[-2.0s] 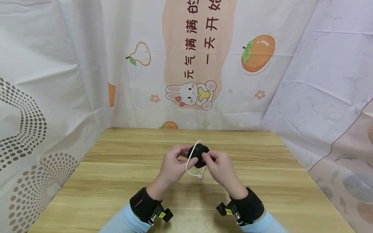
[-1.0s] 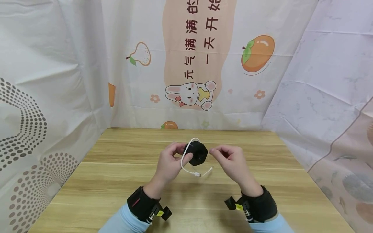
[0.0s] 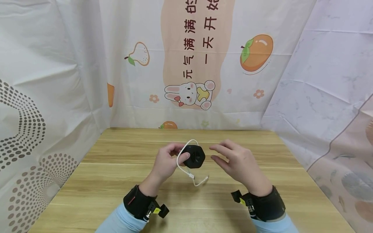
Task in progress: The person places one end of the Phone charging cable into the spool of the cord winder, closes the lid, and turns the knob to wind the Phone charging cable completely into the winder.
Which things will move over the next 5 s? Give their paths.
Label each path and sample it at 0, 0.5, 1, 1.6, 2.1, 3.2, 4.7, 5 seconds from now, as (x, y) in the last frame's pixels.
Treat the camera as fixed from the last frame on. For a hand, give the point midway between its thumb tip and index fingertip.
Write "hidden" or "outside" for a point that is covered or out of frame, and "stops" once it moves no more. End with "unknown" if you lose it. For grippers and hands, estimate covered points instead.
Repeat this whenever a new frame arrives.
black cord winder: (194, 157) (197, 162) (198, 162) (197, 158) (197, 156) (188, 152) (196, 165) (197, 165)
white phone charging cable: (185, 146) (189, 152) (190, 152) (187, 148) (186, 140) (177, 132) (189, 142) (190, 139)
left hand: (192, 153) (197, 158) (198, 158) (197, 157) (197, 156) (186, 149) (197, 161) (197, 160)
right hand: (214, 154) (203, 165) (203, 166) (205, 162) (206, 161) (213, 155) (203, 168) (203, 168)

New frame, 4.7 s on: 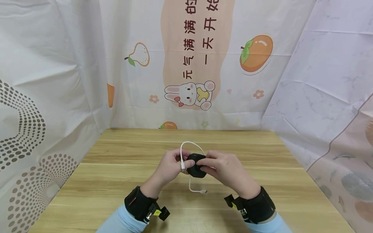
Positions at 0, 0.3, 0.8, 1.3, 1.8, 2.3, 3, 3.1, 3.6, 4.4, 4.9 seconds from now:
black cord winder: (196, 166) (197, 166) (197, 161) (197, 159) (194, 157) (188, 151) (190, 153) (191, 155) (194, 158) (196, 157) (197, 155)
white phone charging cable: (189, 142) (190, 139) (193, 137) (194, 140) (191, 138) (183, 132) (186, 134) (187, 135) (191, 139) (194, 142) (195, 144)
left hand: (197, 161) (197, 161) (196, 158) (196, 158) (193, 155) (185, 149) (188, 151) (189, 152) (194, 156) (196, 156) (197, 156)
right hand: (203, 168) (203, 168) (204, 165) (205, 164) (203, 162) (212, 156) (211, 157) (209, 158) (203, 163) (205, 164) (205, 160)

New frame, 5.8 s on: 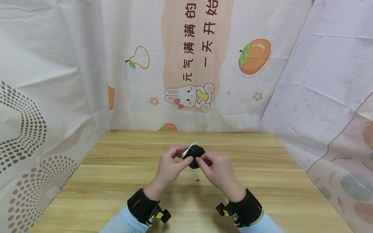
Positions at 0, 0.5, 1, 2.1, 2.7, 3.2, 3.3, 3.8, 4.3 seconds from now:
black cord winder: (195, 156) (189, 154) (193, 161) (194, 165) (195, 161) (195, 159) stops
right hand: (203, 163) (210, 157) (206, 161) (200, 168) (201, 164) (202, 164) (202, 164) (199, 161) (202, 160)

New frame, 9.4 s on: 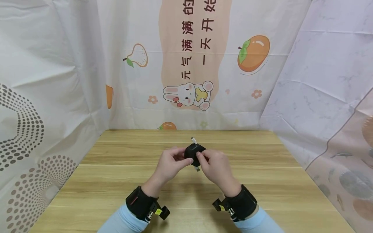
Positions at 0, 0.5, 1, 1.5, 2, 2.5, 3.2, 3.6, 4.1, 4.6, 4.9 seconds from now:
black cord winder: (195, 154) (194, 154) (190, 155) (189, 156) (191, 160) (193, 159) (196, 154) (196, 153) (195, 151) (190, 149) (186, 147)
white phone charging cable: (195, 141) (194, 140) (191, 140) (192, 141) (195, 145) (195, 143) (196, 140) (196, 138) (195, 137) (189, 135) (188, 134)
left hand: (195, 157) (194, 156) (189, 154) (188, 154) (192, 158) (193, 158) (197, 156) (196, 155) (195, 153) (190, 150) (185, 149)
right hand: (203, 161) (201, 159) (202, 156) (204, 157) (198, 163) (199, 161) (205, 158) (204, 158) (202, 156) (205, 150) (208, 149)

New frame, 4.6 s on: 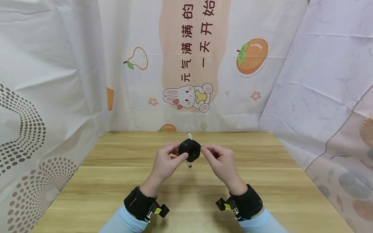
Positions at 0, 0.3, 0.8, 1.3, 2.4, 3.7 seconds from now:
black cord winder: (190, 150) (186, 149) (181, 146) (181, 152) (182, 169) (184, 176)
white phone charging cable: (189, 137) (187, 135) (187, 138) (189, 142) (185, 157) (193, 169)
left hand: (190, 151) (185, 150) (181, 150) (182, 153) (180, 167) (183, 168)
right hand: (205, 151) (208, 150) (212, 146) (211, 149) (214, 158) (215, 158)

